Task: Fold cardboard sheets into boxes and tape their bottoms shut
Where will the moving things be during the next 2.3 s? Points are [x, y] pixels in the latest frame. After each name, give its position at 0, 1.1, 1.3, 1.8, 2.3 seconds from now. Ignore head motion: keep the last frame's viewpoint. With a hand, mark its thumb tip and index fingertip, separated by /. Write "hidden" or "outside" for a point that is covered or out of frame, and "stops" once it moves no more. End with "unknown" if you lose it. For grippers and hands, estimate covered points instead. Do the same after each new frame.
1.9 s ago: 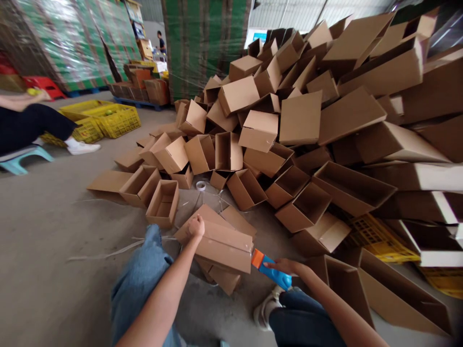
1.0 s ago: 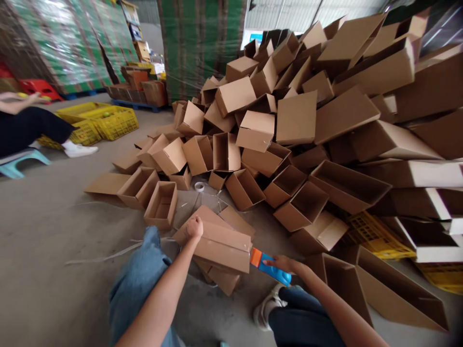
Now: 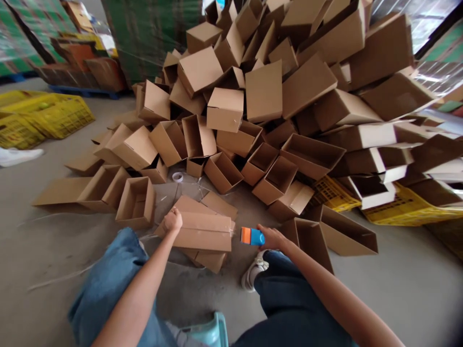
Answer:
blue and orange tape dispenser: [253, 236] [265, 235] [262, 234] [247, 233] [236, 231]
right hand: [261, 250]/[257, 232] [274, 242]/[268, 230] [271, 241]/[267, 230] [251, 243]/[250, 228] [238, 238]/[239, 231]

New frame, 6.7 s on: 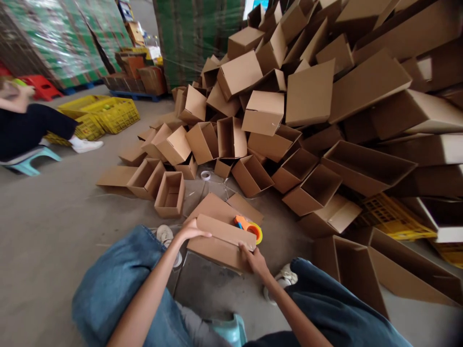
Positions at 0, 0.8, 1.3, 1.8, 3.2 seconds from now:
left hand: [207, 236]/[206, 222] [206, 237]/[199, 222] [207, 236]/[203, 223] [208, 233]/[202, 221] [203, 220]/[202, 219]
right hand: [240, 243]/[247, 248] [236, 245]/[247, 245] [243, 245]/[244, 244] [246, 242]/[242, 244] [238, 242]/[248, 234]

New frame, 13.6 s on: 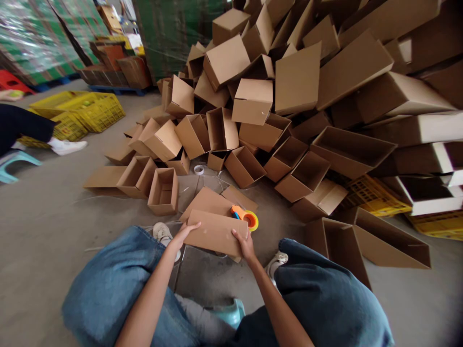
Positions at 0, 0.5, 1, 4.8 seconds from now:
brown cardboard box: [216, 232] [217, 232] [218, 234] [219, 242]
left hand: [200, 223]/[199, 219] [202, 223]/[198, 217] [205, 227]/[196, 215] [194, 225]/[191, 229]
right hand: [234, 230]/[240, 223] [234, 230]/[240, 224] [234, 230]/[240, 229] [247, 231]/[245, 232]

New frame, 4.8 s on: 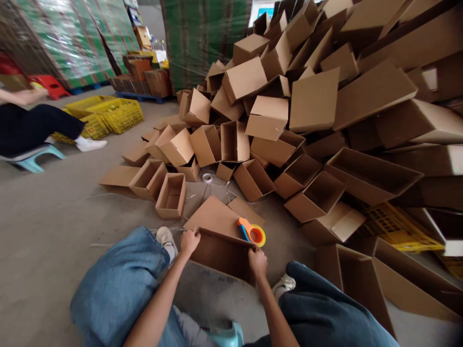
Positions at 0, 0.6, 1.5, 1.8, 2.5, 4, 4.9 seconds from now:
brown cardboard box: [223, 254] [223, 256] [223, 256] [224, 257] [224, 255] [224, 253] [266, 186]
left hand: [199, 233]/[196, 237] [199, 234]/[194, 238] [196, 234]/[191, 238] [196, 235]/[190, 238] [197, 236]/[194, 237] [197, 233]/[200, 234] [170, 208]/[172, 217]
right hand: [253, 247]/[251, 248] [251, 247]/[254, 253] [251, 247]/[254, 256] [252, 248]/[255, 257] [253, 247]/[256, 253] [249, 257]/[254, 259] [371, 168]/[342, 167]

